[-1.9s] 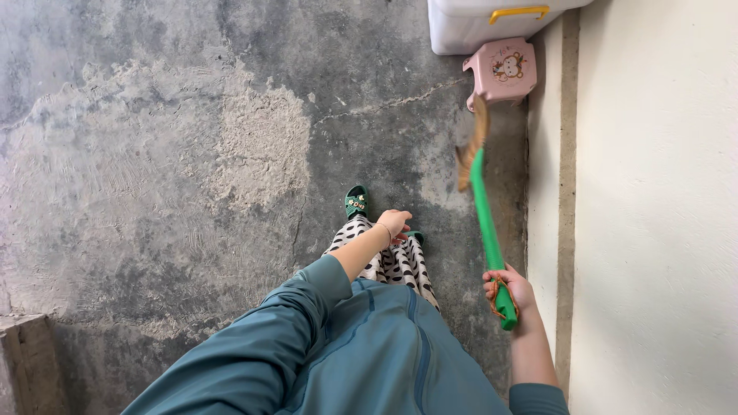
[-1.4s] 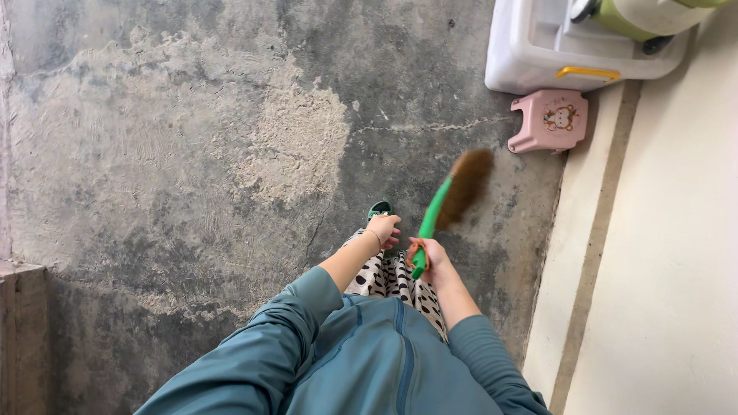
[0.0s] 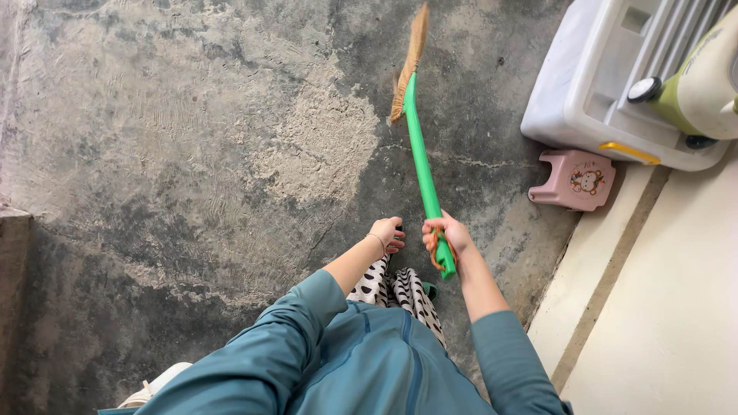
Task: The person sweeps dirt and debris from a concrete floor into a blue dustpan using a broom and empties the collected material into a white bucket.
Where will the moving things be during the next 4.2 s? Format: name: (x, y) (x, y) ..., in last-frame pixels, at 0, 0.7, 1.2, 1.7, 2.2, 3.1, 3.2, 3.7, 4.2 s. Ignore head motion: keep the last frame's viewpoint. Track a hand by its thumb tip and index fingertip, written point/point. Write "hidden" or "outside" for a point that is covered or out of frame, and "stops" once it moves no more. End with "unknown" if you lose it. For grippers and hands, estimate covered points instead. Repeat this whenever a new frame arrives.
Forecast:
green-handled straw broom: (417, 144) (389, 191) (361, 146) (381, 178) (422, 161) (586, 206) (589, 200) (616, 154) (624, 160)
left hand: (399, 218)/(401, 224) (380, 223)/(382, 227) (372, 229)/(374, 232) (375, 207)/(379, 212) (434, 214)/(434, 218) (573, 210)/(560, 223) (581, 195)/(569, 211) (601, 154)/(599, 165) (612, 164)/(606, 174)
right hand: (429, 222)/(427, 210) (435, 212)/(436, 214) (412, 212)/(411, 184) (419, 212)/(425, 197) (464, 241)/(465, 224) (644, 245)/(637, 251) (664, 228)/(653, 232) (703, 161)/(696, 168) (704, 176)/(694, 183)

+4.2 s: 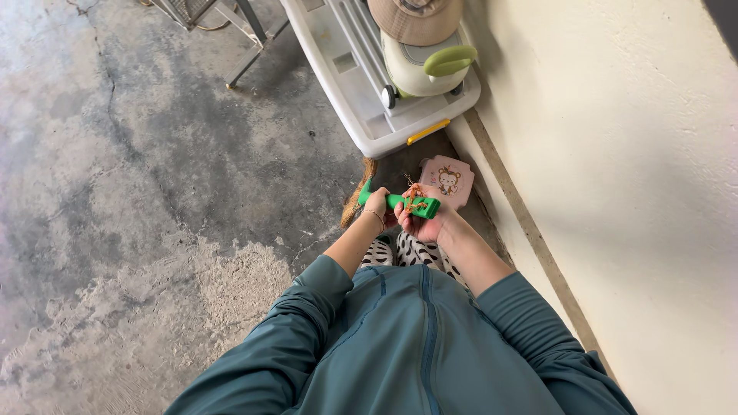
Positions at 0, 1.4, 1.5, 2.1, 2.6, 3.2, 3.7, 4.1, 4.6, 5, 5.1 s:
green-handled straw broom: (378, 201) (491, 181) (480, 188) (480, 188) (493, 213) (438, 256) (462, 245) (306, 271) (313, 252) (253, 304) (227, 311)
left hand: (388, 192)/(394, 198) (441, 215)/(438, 219) (436, 215)/(433, 219) (425, 218)/(422, 222) (414, 225)/(411, 229) (438, 271)/(434, 271) (380, 298)/(380, 296) (306, 311)/(311, 308) (260, 314)/(269, 311) (241, 328)/(252, 325) (238, 330)/(249, 326)
right hand: (408, 190)/(407, 200) (501, 252)/(503, 240) (479, 242)/(478, 234) (485, 253)/(489, 240) (523, 302)/(526, 282) (498, 317)/(485, 298) (460, 288)/(459, 289) (336, 297)/(337, 300) (354, 283)/(353, 290) (263, 326)/(262, 332) (249, 328)/(250, 335)

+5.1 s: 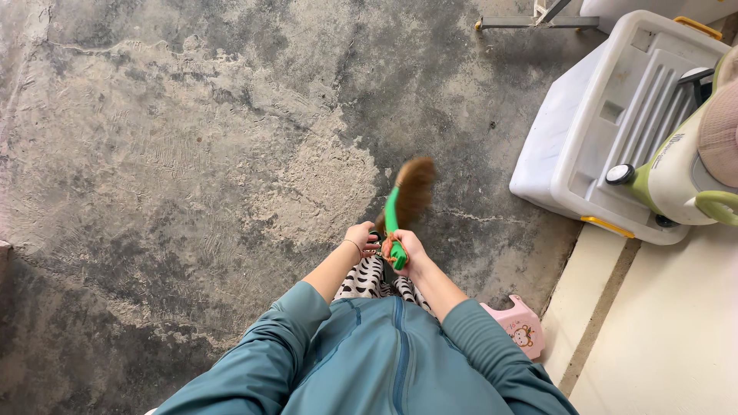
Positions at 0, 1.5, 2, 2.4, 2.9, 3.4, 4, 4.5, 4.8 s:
green-handled straw broom: (392, 207) (551, 119) (530, 81) (446, 41) (545, 30) outside (514, 46) (444, 27) outside
left hand: (372, 224)/(373, 228) (481, 151)/(474, 157) (452, 113)/(447, 123) (432, 67)/(428, 77) (410, 60)/(409, 69) (393, 53)/(393, 64) (405, 54)/(405, 65) (399, 56)/(398, 66) (405, 51)/(405, 62)
right hand: (393, 235)/(391, 241) (593, 178)/(580, 171) (516, 122)/(512, 124) (485, 79)/(477, 87) (551, 60)/(549, 68) (436, 20)/(434, 23) (548, 71)/(538, 74) (451, 50)/(450, 56) (465, 8)/(457, 16)

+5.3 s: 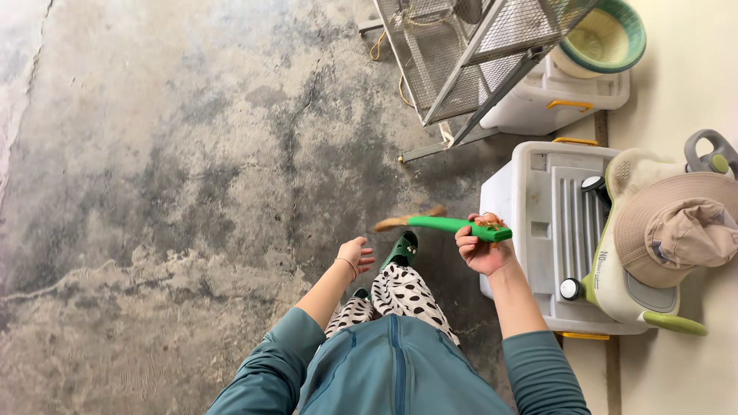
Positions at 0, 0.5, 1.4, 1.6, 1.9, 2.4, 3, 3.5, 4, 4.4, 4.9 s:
green-handled straw broom: (438, 224) (499, 178) (471, 85) (499, 79) (448, 56) (448, 63) (502, 72) (573, 78) (532, 125) (484, 104) (484, 104)
metal wire cage on wheeled stand: (473, 46) (473, 46) outside outside outside outside outside stops
left hand: (363, 239)/(365, 241) (436, 126)/(423, 121) outside outside outside outside outside (576, 30)/(564, 54) (581, 55)/(569, 74) (496, 61)/(488, 69) (422, 75)/(414, 80)
right hand: (484, 217)/(473, 217) (571, 120)/(557, 118) (501, 9)/outside (492, 9)/(509, 1) outside outside outside (589, 12)/(598, 11) (545, 95)/(537, 99) (515, 80)/(502, 89) (463, 128)/(458, 134)

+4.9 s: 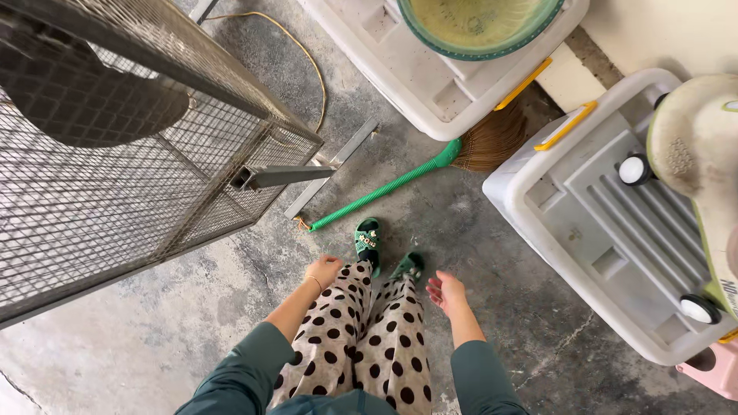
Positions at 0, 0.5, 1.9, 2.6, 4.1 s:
green-handled straw broom: (415, 173) (415, 173) (464, 196) (483, 188) (468, 230)
left hand: (340, 261)/(336, 262) (359, 235)/(351, 229) (422, 245)/(424, 248) (395, 254)/(396, 253) (430, 282)/(430, 279)
right hand: (439, 271)/(438, 272) (410, 246)/(409, 244) (411, 264)/(418, 259) (448, 250)/(470, 227) (446, 314)/(464, 287)

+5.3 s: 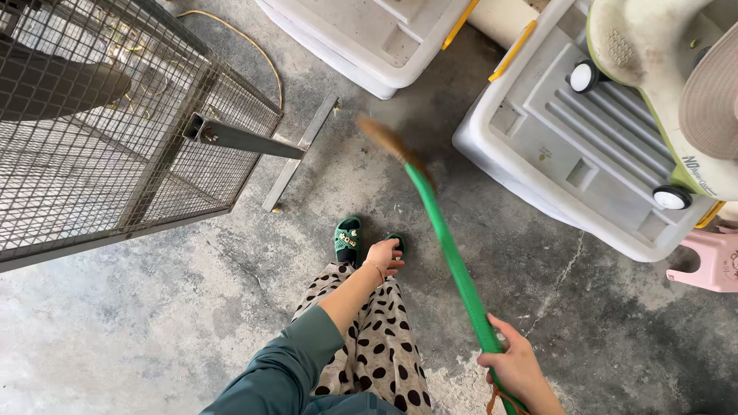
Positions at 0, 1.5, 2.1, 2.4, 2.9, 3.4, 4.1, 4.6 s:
green-handled straw broom: (444, 236) (423, 218) (420, 253) (426, 207) (376, 336) (426, 284) (392, 319) (335, 387)
left hand: (395, 241)/(397, 243) (375, 235)/(380, 235) (345, 263)/(355, 262) (335, 277)/(341, 270) (281, 339)/(290, 330) (282, 343)/(291, 335) (306, 358)/(314, 351) (307, 392)/(314, 380)
right hand: (479, 359)/(488, 316) (468, 317)/(465, 272) (508, 344)/(494, 293) (450, 286)/(458, 252) outside/(431, 396) (423, 355)/(433, 336) outside/(421, 384) outside

